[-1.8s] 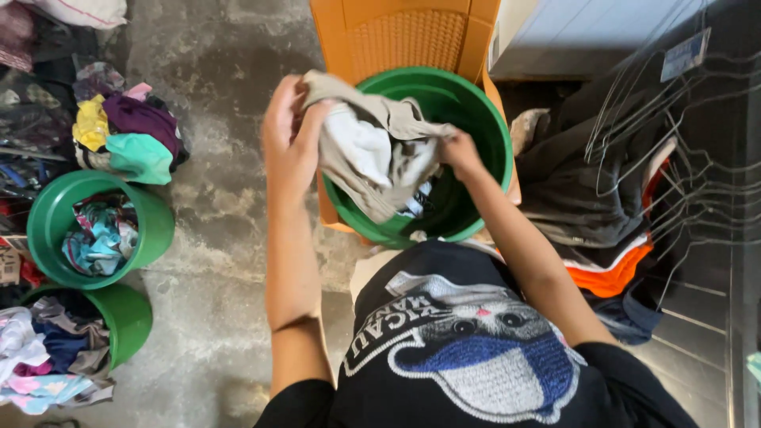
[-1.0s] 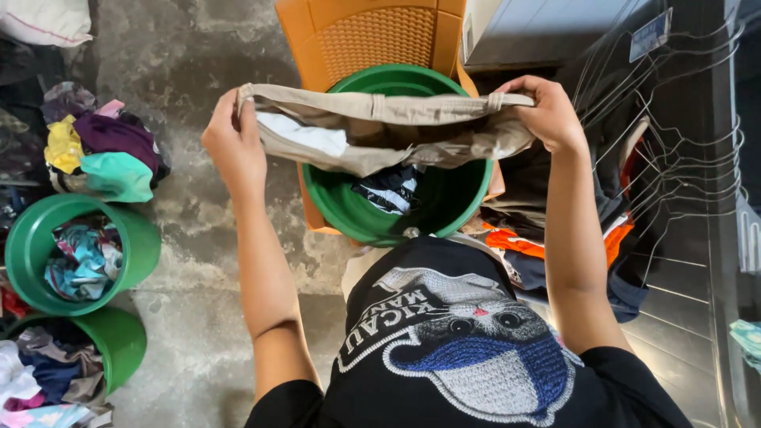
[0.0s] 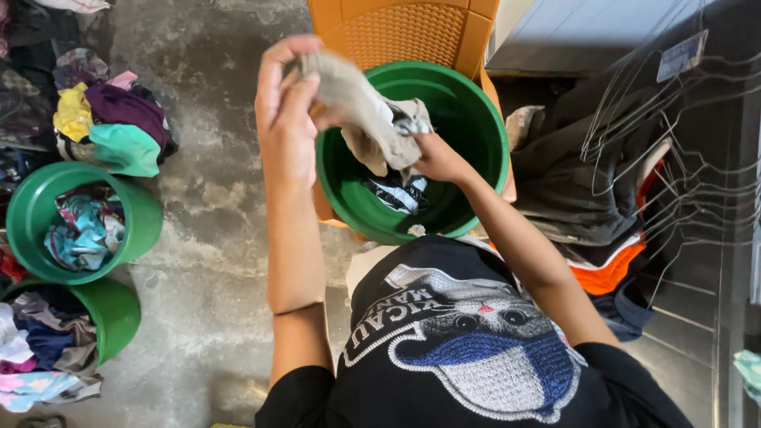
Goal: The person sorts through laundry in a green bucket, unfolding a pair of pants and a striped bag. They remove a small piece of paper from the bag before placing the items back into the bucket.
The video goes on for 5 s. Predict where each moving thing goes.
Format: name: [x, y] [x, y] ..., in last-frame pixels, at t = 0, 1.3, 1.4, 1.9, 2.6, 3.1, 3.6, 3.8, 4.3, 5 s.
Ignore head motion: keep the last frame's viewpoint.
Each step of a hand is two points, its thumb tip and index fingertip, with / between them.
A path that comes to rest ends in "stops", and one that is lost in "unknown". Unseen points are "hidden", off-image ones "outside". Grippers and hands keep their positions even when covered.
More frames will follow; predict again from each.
beige pants: [371, 119] [387, 182] [387, 161] [378, 170] [371, 170] [410, 140] [372, 188] [382, 177] [386, 173] [396, 162]
left hand: [310, 76]/[301, 39] [405, 175]/[390, 157] [396, 165]/[391, 143] [365, 149]/[361, 141] [399, 174]/[396, 151] [396, 171]/[386, 152] [386, 192]/[390, 172] [385, 201]/[394, 184] [394, 197]/[401, 183] [401, 187]/[416, 173]
right hand: [405, 162]/[399, 142] [423, 135]/[424, 139] [435, 122]/[430, 136] [427, 141]/[429, 137] [416, 161]/[419, 159] [431, 139]/[431, 137] [415, 165]/[418, 163] [418, 160]/[420, 157] [415, 160]/[420, 159] [417, 160]/[426, 162]

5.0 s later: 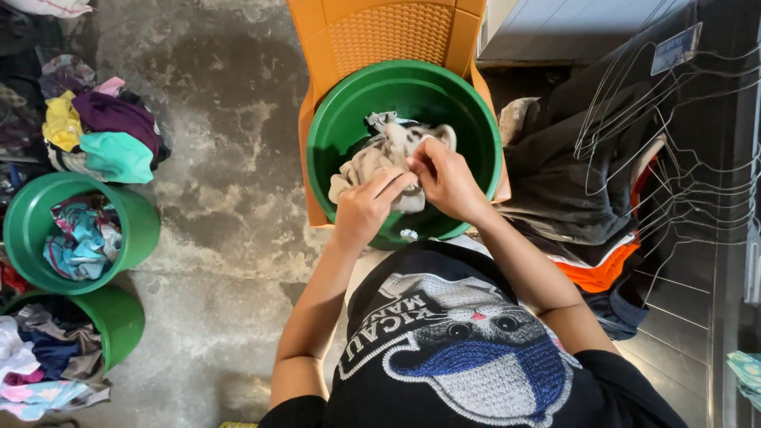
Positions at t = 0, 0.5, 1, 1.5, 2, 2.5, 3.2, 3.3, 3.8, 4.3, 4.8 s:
beige pants: [390, 164] [394, 181] [384, 152] [386, 189] [383, 178] [408, 148] [381, 172] [386, 169] [383, 187] [389, 162] [392, 188]
left hand: [395, 190]/[410, 176] [387, 191]/[392, 182] [387, 157]/[383, 175] [395, 203]/[397, 183] [404, 206]/[399, 199] [401, 152]/[397, 130] [385, 195]/[375, 173] [379, 196]/[381, 178] [388, 194]/[395, 192] [411, 189]/[399, 178] [422, 202]/[405, 199]
right hand: [411, 160]/[420, 162] [411, 170]/[417, 168] [389, 201]/[392, 196] [410, 160]/[419, 165] [417, 148]/[425, 152] [423, 174]/[422, 171] [402, 157]/[409, 158] [406, 150]/[413, 153] [416, 146]/[424, 148] [416, 163]/[424, 162] [417, 146]/[426, 148]

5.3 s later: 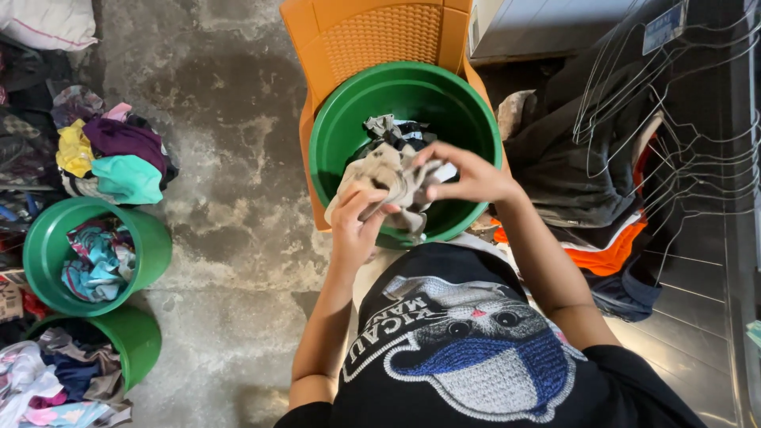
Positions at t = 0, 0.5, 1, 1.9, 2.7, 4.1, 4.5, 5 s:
beige pants: [386, 181] [415, 184] [394, 160] [403, 179] [397, 184] [375, 157] [415, 153] [401, 173]
left hand: [391, 208]/[391, 199] [390, 170]/[388, 166] [384, 134]/[379, 128] [401, 166]/[397, 164] [420, 203]/[400, 175] [364, 126]/[337, 113] [402, 173]/[390, 163] [376, 158]/[389, 164]
right hand: [427, 185]/[419, 167] [449, 173]/[441, 165] [453, 145]/[439, 133] [432, 169]/[417, 151] [434, 190]/[413, 164] [407, 126]/[416, 112] [449, 114]/[456, 93] [420, 235]/[399, 229]

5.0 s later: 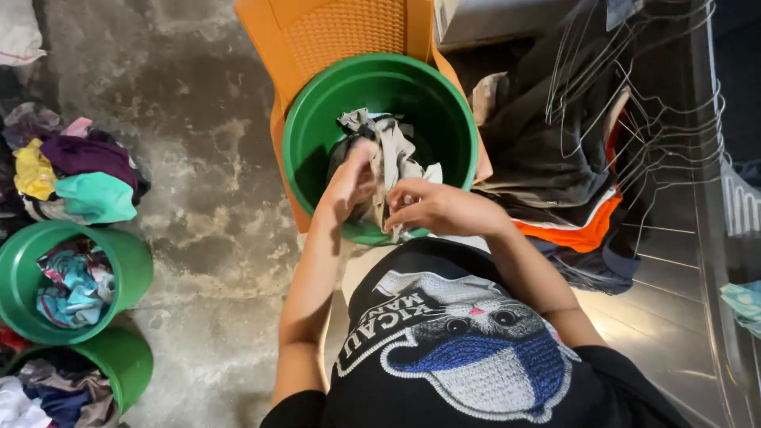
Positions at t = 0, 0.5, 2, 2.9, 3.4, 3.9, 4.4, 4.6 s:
beige pants: [386, 172] [390, 162] [436, 169] [428, 124] [424, 135] [385, 138] [373, 153] [386, 163]
wire hanger: hidden hidden hidden [580, 5] outside [446, 86] [355, 60] [431, 36]
left hand: [361, 159]/[375, 165] [386, 156]/[388, 127] [384, 162]/[380, 148] [438, 130]/[432, 128] [411, 126]/[404, 122] [362, 101]/[355, 102] [343, 149]/[345, 114] [329, 150]/[323, 121]
right hand: [409, 233]/[388, 228] [408, 184]/[423, 161] [505, 186]/[504, 179] [566, 49]/[567, 62] [602, 76]/[594, 101] [466, 119]/[463, 122] [397, 118]/[403, 99] [432, 122]/[437, 100]

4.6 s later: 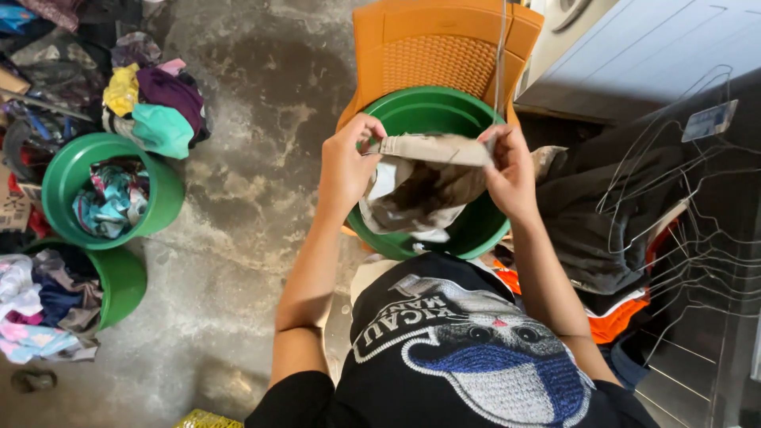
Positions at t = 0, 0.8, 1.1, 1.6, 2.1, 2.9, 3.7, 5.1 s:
beige pants: [422, 181] [404, 171] [406, 184] [411, 192] [397, 167] [356, 164] [391, 161] [411, 173]
wire hanger: [499, 83] [516, 203] [513, 212] [505, 169] [450, 64] [383, 60] [363, 92] [400, 92]
left hand: [375, 153]/[379, 126] [387, 146]/[387, 128] [383, 151]/[384, 133] [411, 190]/[412, 162] [375, 82]/[371, 84] [233, 79]/[240, 86] [221, 96]/[231, 117] [270, 119]/[280, 132]
right hand: [475, 158]/[486, 140] [513, 227]/[529, 242] [496, 223]/[510, 240] [551, 137]/[544, 164] [477, 141]/[523, 124] [456, 180]/[465, 170] [558, 134]/[552, 132] [567, 141]/[561, 122]

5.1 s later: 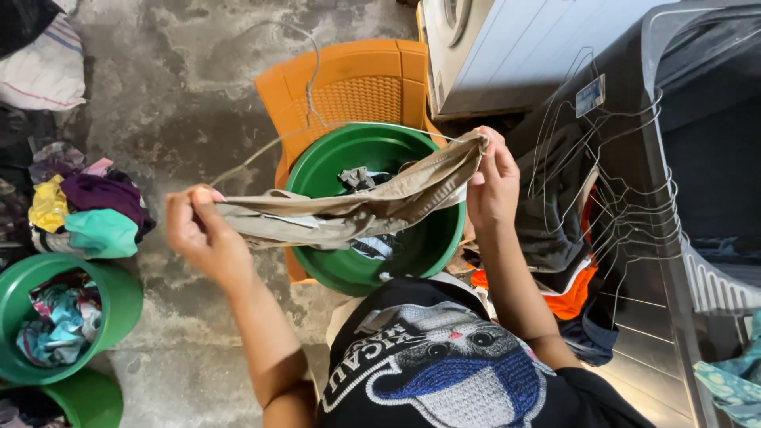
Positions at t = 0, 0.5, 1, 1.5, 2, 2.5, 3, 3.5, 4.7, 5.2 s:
beige pants: [357, 208] [374, 211] [384, 210] [402, 209] [400, 203] [409, 198] [400, 203] [367, 209] [434, 140] [472, 166]
wire hanger: [327, 137] [346, 139] [386, 157] [410, 167] [398, 153] [406, 158] [400, 168] [359, 153] [490, 96] [558, 115]
left hand: [204, 190]/[218, 199] [233, 196]/[243, 199] [264, 208]/[276, 209] [306, 210]/[317, 208] [284, 207]/[294, 209] [290, 208]/[298, 210] [291, 212]/[301, 212] [233, 202]/[247, 207] [409, 176]/[354, 176] [367, 206]/[366, 195]
right hand: [490, 147]/[481, 131] [501, 145]/[498, 130] [474, 152]/[489, 134] [479, 150]/[496, 138] [482, 148]/[488, 135] [505, 131]/[510, 131] [495, 122]/[503, 130] [463, 141]/[479, 116] [713, 77]/[689, 69] [715, 83]/[700, 85]

